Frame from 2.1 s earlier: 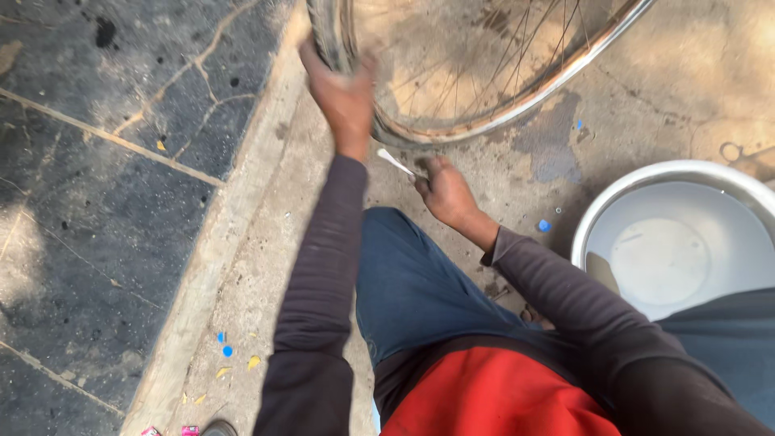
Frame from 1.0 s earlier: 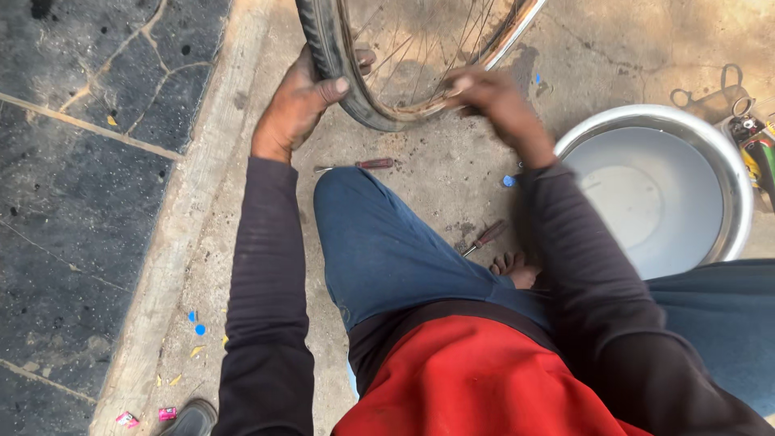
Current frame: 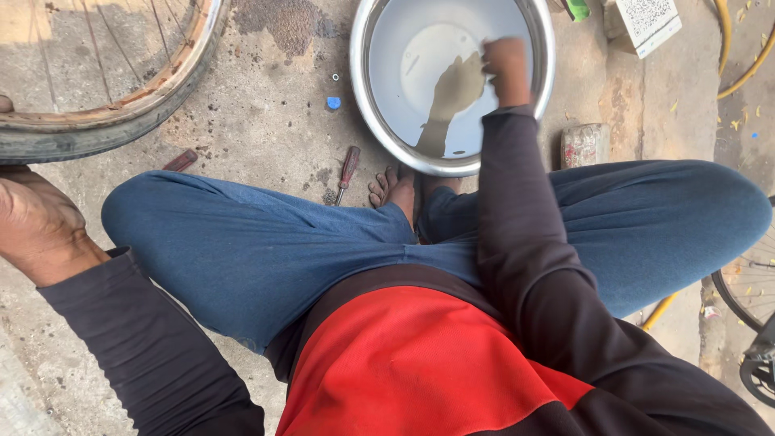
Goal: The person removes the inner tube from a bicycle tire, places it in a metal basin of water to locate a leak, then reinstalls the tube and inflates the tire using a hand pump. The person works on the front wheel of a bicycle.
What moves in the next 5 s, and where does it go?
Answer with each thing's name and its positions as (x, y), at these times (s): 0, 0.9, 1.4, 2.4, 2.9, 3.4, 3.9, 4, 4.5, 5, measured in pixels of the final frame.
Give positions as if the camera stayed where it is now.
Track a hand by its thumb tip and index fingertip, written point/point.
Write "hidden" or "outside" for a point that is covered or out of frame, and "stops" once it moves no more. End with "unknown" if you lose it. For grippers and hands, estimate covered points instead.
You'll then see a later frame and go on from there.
bicycle front wheel: (91, 61) outside outside outside outside outside outside outside outside outside
small metal valve pin: hidden hidden hidden (363, 30) (302, 40) (24, 13) outside outside outside outside
right hand: (484, 52)/(486, 56) (392, 78)/(392, 79) (370, 98)/(369, 98) (368, 13)/(364, 3) (312, 21)/(303, 24) (40, 12)/(30, 11) outside outside outside outside

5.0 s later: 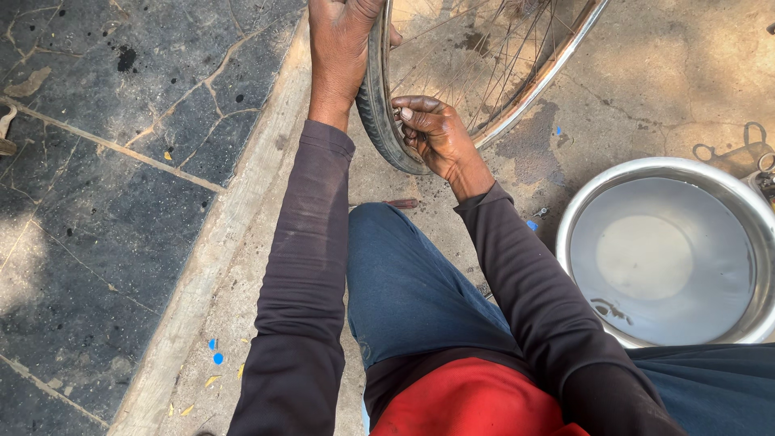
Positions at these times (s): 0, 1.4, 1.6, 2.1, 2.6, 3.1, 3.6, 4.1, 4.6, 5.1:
small metal valve pin: (397, 113) (411, 120) (412, 125) (410, 124) (407, 123) (426, 129) (443, 134) (459, 138) (404, 123) (404, 112)
right hand: (404, 111)/(396, 103) (446, 80)/(400, 105) (428, 79)/(400, 110) (421, 79)/(398, 112) (419, 80)/(396, 113) (450, 119)/(441, 118) (501, 163)/(496, 155) (466, 135)/(462, 134) (426, 128)/(406, 118) (418, 104)/(408, 104)

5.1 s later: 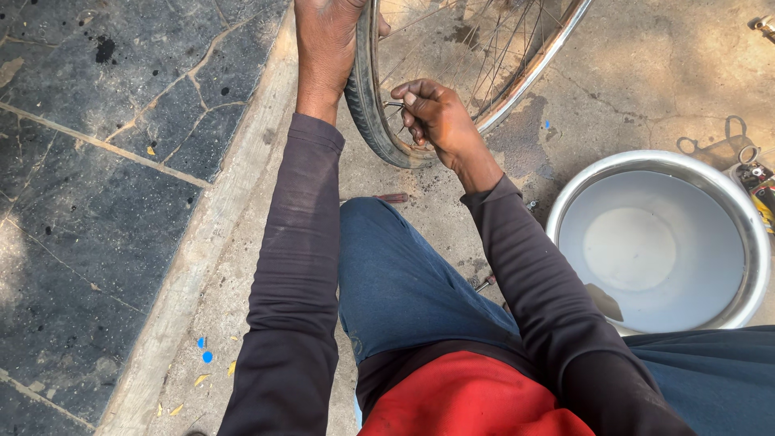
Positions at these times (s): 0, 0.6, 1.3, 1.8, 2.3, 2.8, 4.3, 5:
bicycle front wheel: (458, 58) (460, 58) (459, 59) (461, 52) (460, 54) (459, 54) outside outside
left hand: outside/(377, 0) outside/(375, 2) outside outside outside outside/(379, 2) outside outside
right hand: (407, 96)/(397, 96) (392, 75)/(392, 84) (390, 85)/(383, 93) (435, 83)/(426, 74) (395, 99)/(389, 102) (425, 97)/(419, 97) (398, 76)/(400, 87) (404, 70)/(401, 76)

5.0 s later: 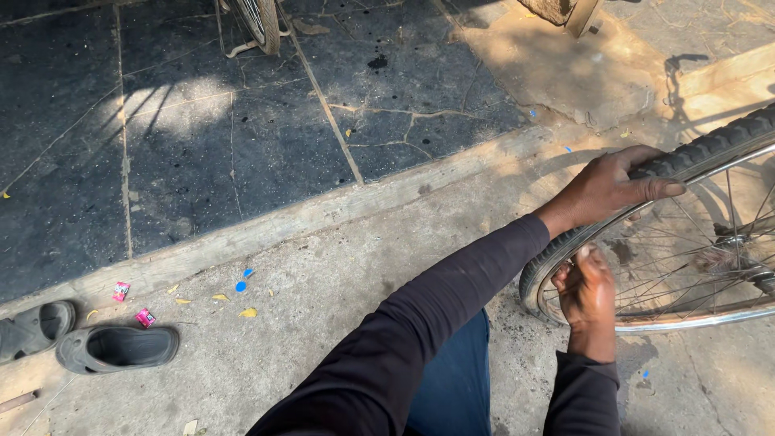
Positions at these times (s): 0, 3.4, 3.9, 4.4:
bicycle front wheel: (684, 230) (742, 235) (758, 246) (657, 297)
left hand: (672, 192)/(664, 163) (572, 262)/(551, 241) (589, 291)/(576, 275) (575, 276)/(606, 268)
right hand: (580, 249)/(574, 250) outside unknown

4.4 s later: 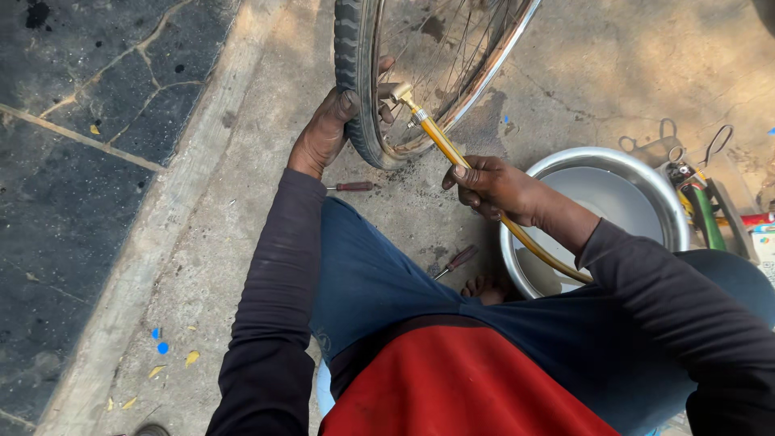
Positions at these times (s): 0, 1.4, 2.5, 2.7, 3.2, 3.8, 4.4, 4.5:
bicycle front wheel: (430, 61) (420, 64) (412, 65) (414, 62) (411, 60) outside stops
yellow air hose with metal nozzle: (484, 194) (471, 187) (476, 196) (478, 198) (476, 196) (474, 195) (488, 200) (494, 207)
left hand: (345, 107)/(388, 64) (352, 121)/(380, 77) (347, 121)/(367, 82) (348, 120)/(368, 83) (346, 120)/(362, 92) (357, 106)/(363, 83) (348, 115)/(371, 72) (348, 114)/(366, 76)
right hand: (457, 170)/(451, 187) (445, 176)/(434, 198) (437, 190)/(427, 208) (438, 192)/(426, 210) (435, 195)/(429, 208) (434, 187)/(431, 199) (438, 194)/(429, 201) (437, 194)/(429, 202)

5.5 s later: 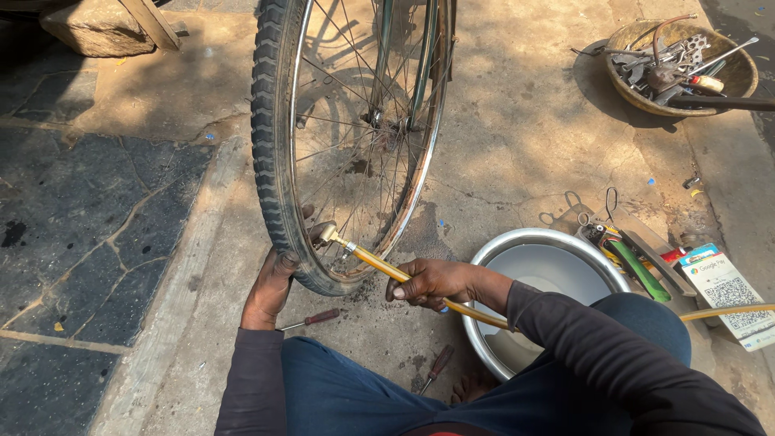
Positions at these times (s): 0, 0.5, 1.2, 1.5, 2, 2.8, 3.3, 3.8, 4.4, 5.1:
bicycle front wheel: (354, 127) (353, 116) (363, 105) (396, 128) (414, 149) (389, 148) (387, 142) (385, 132) (409, 159) (364, 192)
yellow air hose with metal nozzle: (434, 296) (515, 289) (474, 330) stops
left hand: (289, 260)/(309, 222) (300, 265)/(306, 235) (339, 244)/(312, 218) (410, 272)/(357, 224) (432, 271)/(379, 223) (404, 269)/(360, 236) (396, 278)/(356, 236) (379, 272)/(362, 227) (387, 231)/(423, 195) (358, 312)/(317, 270)
right hand: (394, 293)/(393, 298) (451, 302)/(450, 296) (391, 278)/(392, 267) (427, 186)/(399, 175) (433, 170)/(386, 147) (420, 185)/(407, 196) (385, 250)/(376, 254) (377, 252)/(377, 262) (466, 146)/(460, 153) (397, 181)/(356, 158)

